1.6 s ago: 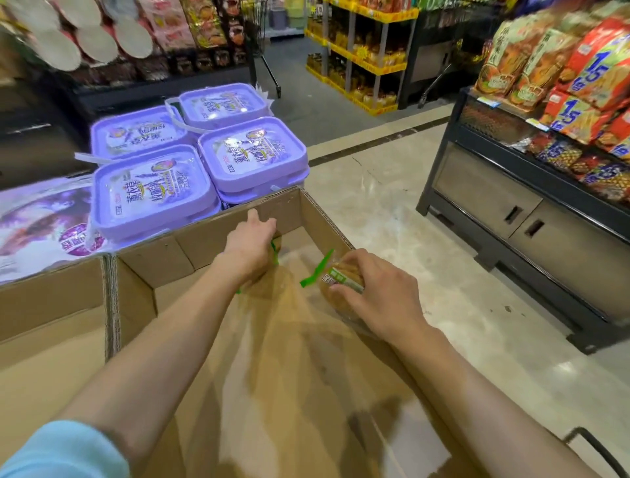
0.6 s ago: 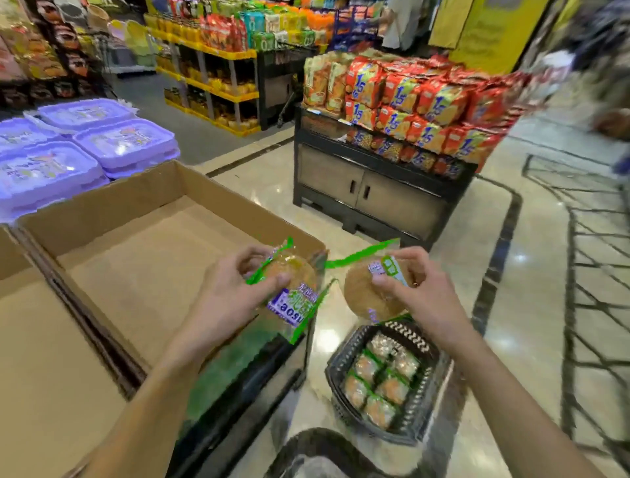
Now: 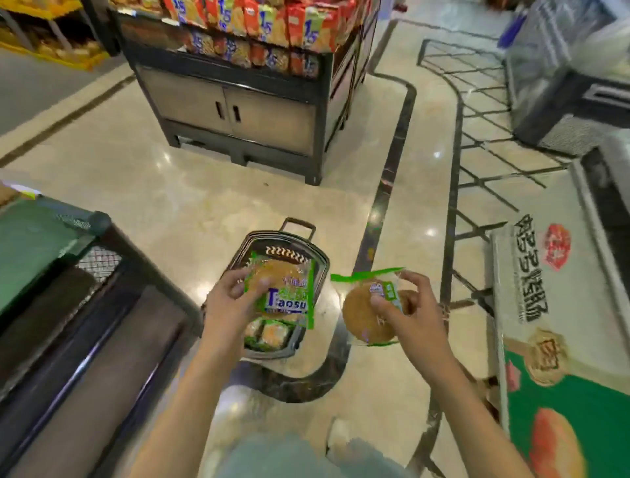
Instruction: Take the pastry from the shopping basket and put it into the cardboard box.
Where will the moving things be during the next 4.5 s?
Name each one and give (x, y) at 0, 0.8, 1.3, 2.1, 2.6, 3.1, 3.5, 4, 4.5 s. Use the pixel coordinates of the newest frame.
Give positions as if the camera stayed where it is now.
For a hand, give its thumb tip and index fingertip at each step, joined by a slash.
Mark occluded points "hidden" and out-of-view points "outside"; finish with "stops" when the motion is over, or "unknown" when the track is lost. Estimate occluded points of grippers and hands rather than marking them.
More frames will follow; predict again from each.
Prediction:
green-edged Taosu pastry packet: (281, 287) (244, 274) (251, 298) (258, 294) (258, 294) (258, 294) (259, 294) (255, 290) (202, 295)
round pastry in clear green-edged wrapper: (372, 309) (286, 247) (283, 299) (285, 303) (284, 309) (280, 302) (268, 262) (269, 257) (211, 217)
left hand: (269, 282)/(257, 274) (239, 279)/(230, 286) (248, 299)/(244, 307) (253, 301)/(247, 304) (257, 321)/(251, 320) (258, 314)/(253, 314) (266, 294)/(246, 289) (262, 286)/(250, 295) (207, 283)/(194, 300)
right hand: (371, 298)/(392, 275) (289, 249)/(291, 234) (286, 298)/(291, 290) (290, 301)/(291, 293) (297, 308)/(274, 306) (289, 301)/(279, 297) (276, 267)/(269, 257) (276, 260)/(271, 253) (220, 234)/(202, 223)

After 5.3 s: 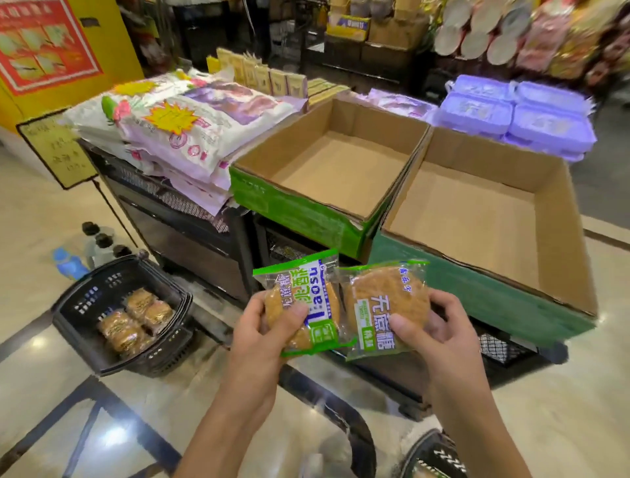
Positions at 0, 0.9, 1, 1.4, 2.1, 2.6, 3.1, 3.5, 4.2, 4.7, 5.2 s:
green-edged Taosu pastry packet: (303, 306) (407, 129) (406, 130) (397, 130) (390, 132) (392, 133) (483, 145) (488, 167) (486, 176) (484, 178) (491, 164)
round pastry in clear green-edged wrapper: (386, 306) (468, 145) (462, 146) (444, 154) stops
left hand: (314, 311)/(300, 296) (409, 129)/(403, 126) (408, 129)/(402, 128) (400, 128)/(393, 130) (393, 130)/(387, 130) (395, 133)/(389, 129) (483, 150)/(486, 134) (485, 167)/(502, 154) (487, 187)/(491, 165) (486, 191)/(484, 170) (479, 184)/(491, 160)
right hand: (394, 325)/(409, 294) (466, 148)/(482, 134) (461, 150)/(473, 135) (446, 156)/(451, 142) (447, 145)/(450, 139) (444, 147)/(451, 136) (529, 173)/(553, 168) (529, 186)/(554, 174) (531, 186)/(549, 177) stops

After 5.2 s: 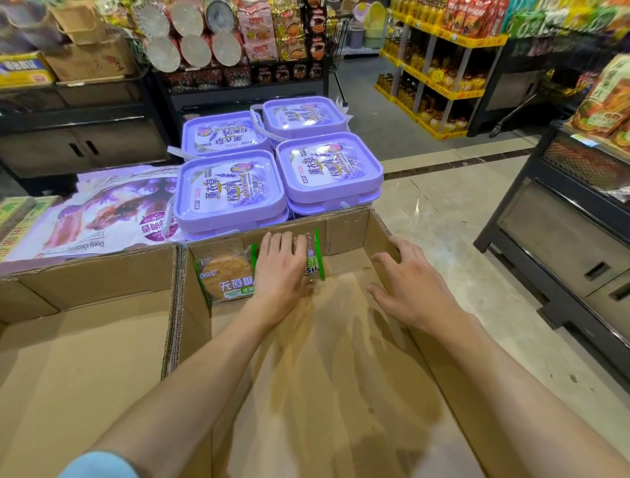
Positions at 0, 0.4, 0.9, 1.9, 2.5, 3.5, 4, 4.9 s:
left hand: (302, 290)/(293, 251) (299, 287)/(288, 239) (325, 339)/(314, 285) unknown
right hand: (369, 283)/(375, 255) (369, 284)/(375, 257) (375, 294)/(387, 264) unknown

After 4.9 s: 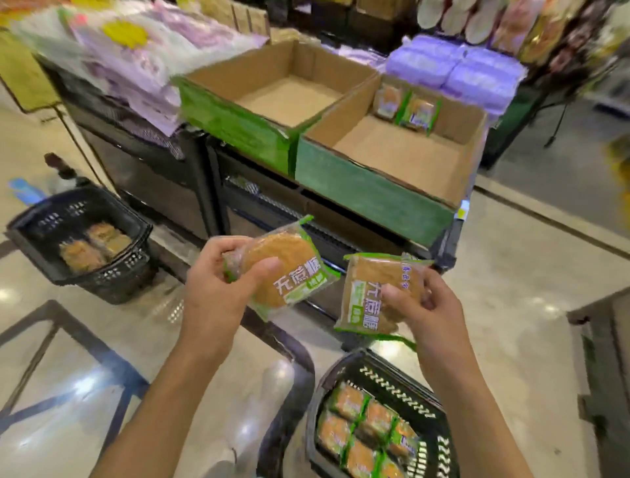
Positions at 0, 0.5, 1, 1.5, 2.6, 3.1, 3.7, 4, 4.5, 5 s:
round pastry in clear green-edged wrapper: (382, 295) (348, 155) (404, 113) (440, 121) (446, 125) (451, 119) stops
round pastry in clear green-edged wrapper: (281, 267) (270, 107) (352, 66) (377, 65) (385, 112) (389, 95) (383, 96) stops
left hand: (285, 262)/(259, 246) (271, 95)/(262, 93) (351, 62)/(347, 55) (379, 62)/(377, 56) (374, 113)/(394, 99) (380, 104)/(396, 81) (441, 116)/(451, 107) (436, 239)/(466, 240) outside (521, 461)/(499, 429)
right hand: (382, 292)/(392, 279) (342, 144)/(356, 128) (398, 103)/(412, 89) (432, 115)/(443, 101) (444, 123)/(455, 109) (451, 124)/(456, 113) (459, 137)/(488, 140) (439, 300)/(483, 337) outside outside

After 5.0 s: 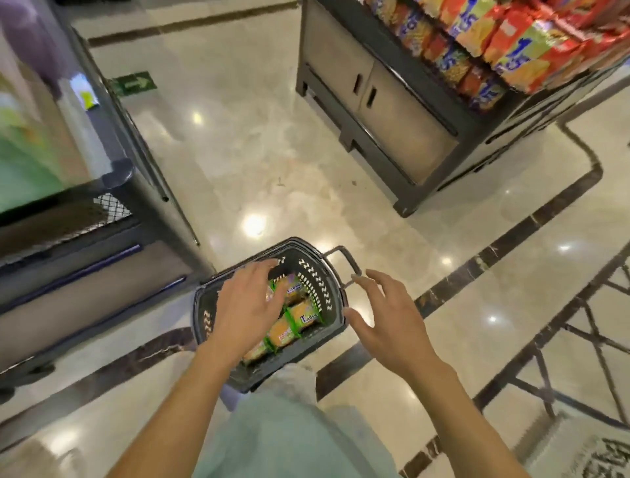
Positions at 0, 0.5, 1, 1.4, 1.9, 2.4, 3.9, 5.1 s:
green-edged Taosu pastry packet: (303, 313) (303, 313) (301, 314) (301, 317) (305, 303) (281, 277) outside outside
green-edged Taosu pastry packet: (290, 288) (290, 288) (290, 288) (290, 288) (292, 286) (227, 294) outside outside
left hand: (290, 279)/(275, 265) (267, 279)/(256, 277) (273, 308)/(265, 307) (284, 292)/(274, 287) (294, 294)/(282, 282) (240, 295)/(223, 305) outside outside
right hand: (346, 305)/(355, 279) (315, 285)/(309, 269) (304, 318)/(300, 304) (303, 317)/(299, 305) (306, 305)/(305, 294) (287, 284)/(286, 265) outside outside

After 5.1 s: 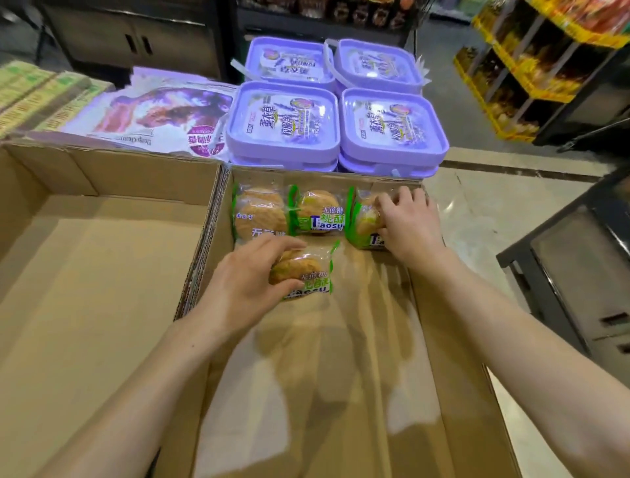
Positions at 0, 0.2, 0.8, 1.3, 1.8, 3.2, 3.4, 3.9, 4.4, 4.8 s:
green-edged Taosu pastry packet: (303, 269) (320, 235) (325, 223) (318, 218) (318, 218) hidden hidden hidden hidden hidden
left hand: (305, 285)/(304, 246) (324, 255)/(327, 219) (320, 226)/(323, 207) (323, 244)/(327, 210) outside outside outside outside outside outside
right hand: (396, 234)/(392, 212) (404, 243)/(399, 216) (389, 254)/(392, 211) (395, 265)/(401, 219) outside outside outside outside outside outside

